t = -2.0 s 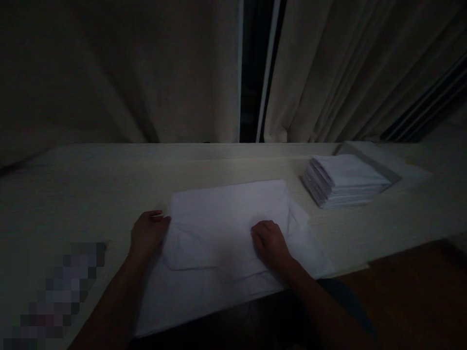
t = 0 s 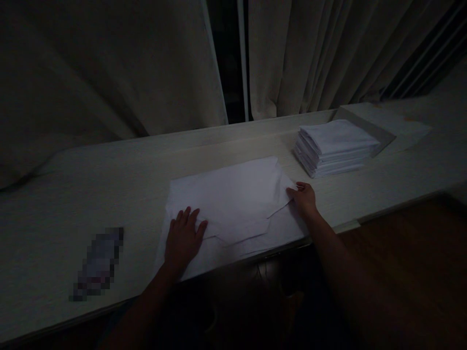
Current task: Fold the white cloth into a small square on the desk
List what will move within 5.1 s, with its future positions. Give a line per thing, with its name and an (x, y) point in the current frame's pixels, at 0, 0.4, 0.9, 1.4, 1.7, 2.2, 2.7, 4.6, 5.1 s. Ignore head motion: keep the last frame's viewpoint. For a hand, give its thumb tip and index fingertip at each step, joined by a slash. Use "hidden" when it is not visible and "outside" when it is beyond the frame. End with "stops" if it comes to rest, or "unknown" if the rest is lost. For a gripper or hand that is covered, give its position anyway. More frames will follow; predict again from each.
white cloth: (231, 214) (229, 214) (229, 215) (229, 215) (231, 216) (230, 217) (229, 219) (230, 229) (230, 236)
right hand: (287, 189)/(296, 184) (284, 186)/(291, 184) (286, 185)/(286, 189) (285, 188)/(290, 184) (290, 187)/(290, 184) (285, 186)/(286, 178) (261, 170)/(270, 160) (318, 231)/(314, 220) (317, 240)/(308, 229)

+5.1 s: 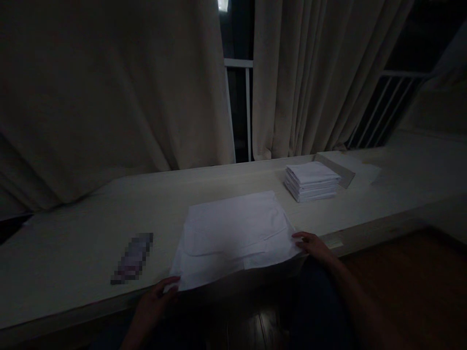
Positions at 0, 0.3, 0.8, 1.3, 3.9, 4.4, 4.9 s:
white cloth: (235, 238) (235, 237) (236, 237) (235, 235) (233, 225) stops
left hand: (179, 284)/(179, 278) (173, 287)/(176, 271) (172, 275)/(182, 259) (180, 264)/(190, 255) (188, 222)/(185, 231) (187, 215)/(184, 222) (185, 213)/(181, 212)
right hand: (300, 243)/(294, 237) (302, 248)/(293, 237) (299, 240)/(288, 229) (293, 234)/(284, 232) (279, 203)/(280, 206) (276, 199)/(280, 202) (280, 197)/(282, 193)

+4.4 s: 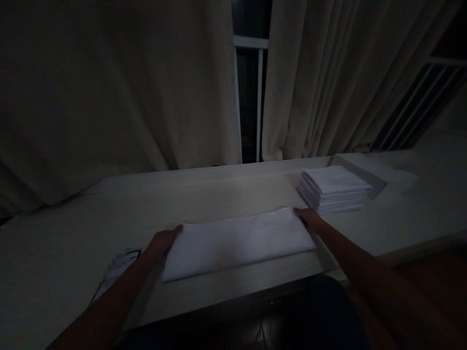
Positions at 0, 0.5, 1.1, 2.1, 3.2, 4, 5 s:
left hand: (184, 228)/(181, 235) (182, 224)/(177, 222) (238, 253)/(240, 234) (239, 254)/(241, 236) (251, 234)/(250, 220) (238, 235)/(236, 221) (189, 248)/(190, 232)
right hand: (292, 210)/(296, 214) (296, 208)/(298, 203) (248, 255)/(250, 237) (277, 223)/(288, 212) (254, 233)/(255, 220) unknown

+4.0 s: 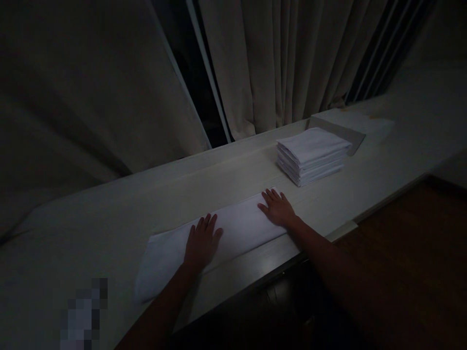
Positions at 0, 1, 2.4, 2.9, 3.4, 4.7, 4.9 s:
white cloth: (223, 235) (226, 235) (220, 237) (216, 243) (201, 258) (213, 245) (214, 243)
left hand: (218, 232)/(214, 217) (164, 261)/(163, 244) (165, 258)/(157, 244) (198, 292)/(174, 276) unknown

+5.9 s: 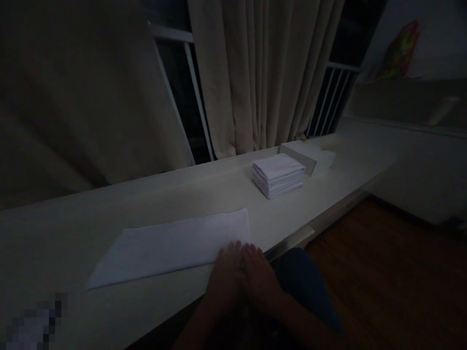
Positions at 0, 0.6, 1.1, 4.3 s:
white cloth: (182, 245) (190, 240) (196, 247) (197, 248)
left hand: (243, 273)/(247, 250) (250, 274)/(250, 249) (265, 256)/(264, 238) (125, 263)/(120, 260)
right hand: (238, 274)/(241, 249) (232, 229)/(242, 218) (234, 223)/(238, 213) (255, 205)/(257, 200)

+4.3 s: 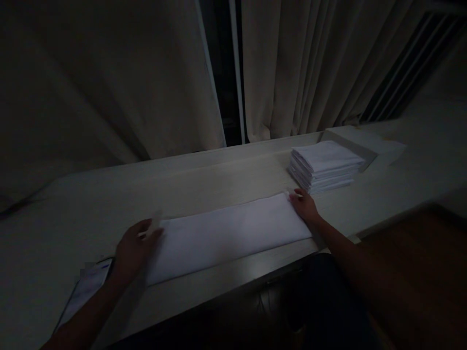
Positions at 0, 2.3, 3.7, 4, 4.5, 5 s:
white cloth: (229, 234) (235, 239) (229, 244) (232, 243) (231, 240) (237, 241)
left hand: (163, 237)/(159, 232) (156, 269)/(142, 262) (243, 286)/(245, 260) (214, 251)/(205, 233) (189, 248)/(169, 235) (200, 246)/(185, 227)
right hand: (292, 198)/(295, 193) (296, 218)/(298, 213) (300, 249)/(305, 232) (298, 246)/(303, 232) (272, 220)/(279, 204) (272, 220)/(280, 204)

